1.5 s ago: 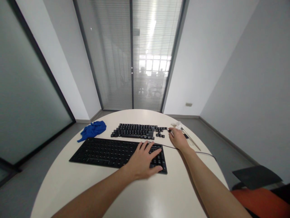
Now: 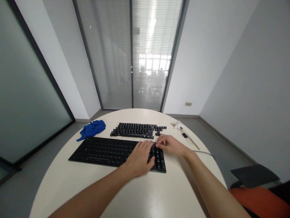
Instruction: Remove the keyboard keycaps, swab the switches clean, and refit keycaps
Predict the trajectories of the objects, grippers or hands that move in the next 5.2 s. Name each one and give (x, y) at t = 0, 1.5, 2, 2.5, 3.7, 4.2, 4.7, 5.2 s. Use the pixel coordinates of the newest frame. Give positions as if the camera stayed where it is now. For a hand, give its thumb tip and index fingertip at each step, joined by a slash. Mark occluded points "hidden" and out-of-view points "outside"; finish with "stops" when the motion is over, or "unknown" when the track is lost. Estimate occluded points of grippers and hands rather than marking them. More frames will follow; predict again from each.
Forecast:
left hand: (153, 157)/(156, 144) (152, 156)/(156, 149) stops
right hand: (156, 145)/(157, 148) (159, 147)/(157, 147) (159, 147)/(158, 147) (158, 146)/(156, 144) (158, 148)/(155, 146) (160, 135)/(159, 137) (169, 134)/(169, 128) (165, 129)/(165, 126)

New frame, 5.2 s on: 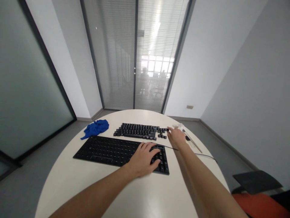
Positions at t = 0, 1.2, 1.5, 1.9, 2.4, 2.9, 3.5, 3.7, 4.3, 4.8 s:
black keycap: (168, 130) (160, 145) (158, 146) (157, 147) (157, 146) (157, 147) (158, 149) hidden hidden hidden
left hand: (159, 161)/(161, 151) (152, 154)/(157, 146) (152, 154)/(157, 146) (152, 153)/(157, 146) (154, 155)/(158, 150) (155, 157)/(159, 152) (157, 158)/(157, 154) (156, 158)/(158, 152) stops
right hand: (168, 132)/(168, 128) (159, 146)/(158, 146) (158, 148)/(157, 148) (156, 150)/(157, 150) (158, 146)/(158, 147) (158, 147)/(157, 147) (158, 148)/(157, 147) (161, 140)/(161, 142) (170, 135)/(168, 129) (169, 134)/(167, 130)

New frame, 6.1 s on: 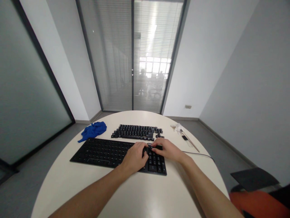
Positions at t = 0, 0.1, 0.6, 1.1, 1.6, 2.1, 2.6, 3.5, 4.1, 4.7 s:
black keyboard base: (120, 155) (120, 155) (120, 155) (120, 155) (120, 155) (120, 155) (120, 155) (135, 157) stops
left hand: (145, 152)/(149, 148) (145, 151)/(148, 148) (145, 152)/(150, 149) (145, 153)/(151, 150) (146, 153)/(151, 151) (147, 153)/(151, 152) (146, 153)/(150, 152) (151, 163)/(155, 151) (151, 162)/(155, 152) (150, 161)/(154, 151)
right hand: (153, 149)/(152, 148) (153, 149)/(151, 149) (151, 150)/(149, 149) (151, 148)/(149, 149) (152, 147)/(150, 149) (153, 148)/(151, 150) (153, 149)/(151, 149) (164, 143)/(162, 143) (163, 140)/(162, 142) (165, 139)/(165, 137)

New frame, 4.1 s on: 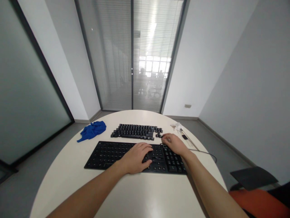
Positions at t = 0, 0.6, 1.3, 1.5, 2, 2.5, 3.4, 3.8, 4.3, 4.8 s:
black keycap: (162, 137) (165, 137) (160, 156) (160, 160) (161, 163) (162, 163) (162, 160) stops
left hand: (151, 162)/(155, 151) (150, 161)/(154, 151) (149, 160)/(153, 151) (149, 160)/(154, 151) (149, 160)/(153, 151) (149, 160)/(153, 150) (151, 158)/(153, 158) (153, 162)/(155, 159) (153, 162)/(155, 158) (155, 169)/(161, 162)
right hand: (163, 139)/(162, 142) (165, 138)/(165, 137) (163, 160)/(159, 158) (164, 163)/(159, 161) (165, 167)/(162, 165) (165, 167)/(163, 165) (166, 162)/(162, 161) (166, 162)/(162, 161) (165, 164)/(161, 163) (164, 161)/(162, 161)

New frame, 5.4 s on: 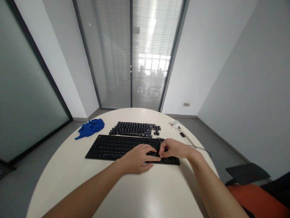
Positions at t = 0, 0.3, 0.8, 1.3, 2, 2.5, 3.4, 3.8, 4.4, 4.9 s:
black keycap: (158, 134) (158, 134) (158, 134) (158, 134) (158, 134) (158, 135) (164, 133) (154, 147) (154, 158) (155, 158)
left hand: (153, 166)/(162, 161) (153, 164)/(161, 162) (148, 150)/(152, 148) (147, 149)/(150, 147) (147, 149)/(150, 147) (147, 149)/(150, 147) (147, 149)/(150, 147) (147, 150)/(150, 148) (147, 151)/(151, 148) (153, 161)/(153, 156)
right hand: (163, 157)/(160, 157) (165, 158)/(160, 158) (161, 136)/(158, 135) (160, 137)/(157, 134) (160, 136)/(157, 135) (160, 137)/(157, 135) (165, 134)/(164, 132) (156, 150)/(153, 148) (156, 159)/(153, 158) (156, 158)/(154, 158)

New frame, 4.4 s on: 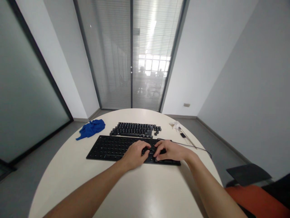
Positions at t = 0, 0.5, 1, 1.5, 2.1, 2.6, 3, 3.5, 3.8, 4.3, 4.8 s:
left hand: (148, 151)/(151, 149) (154, 161)/(154, 156) (157, 162)/(157, 160) (156, 165)/(157, 161) (154, 164)/(158, 163) (154, 161)/(157, 163) (152, 164)/(157, 162) (152, 160)/(156, 158) (150, 156)/(154, 154) (149, 148)/(152, 149) (147, 145)/(150, 145)
right hand: (157, 160)/(153, 158) (157, 158)/(154, 158) (158, 155)/(157, 157) (161, 140)/(158, 140) (159, 142)/(159, 141) (158, 141)/(159, 141) (156, 138)/(157, 138) (155, 140)/(154, 140) (156, 139)/(155, 139) (156, 138)/(155, 139) (160, 139)/(158, 141)

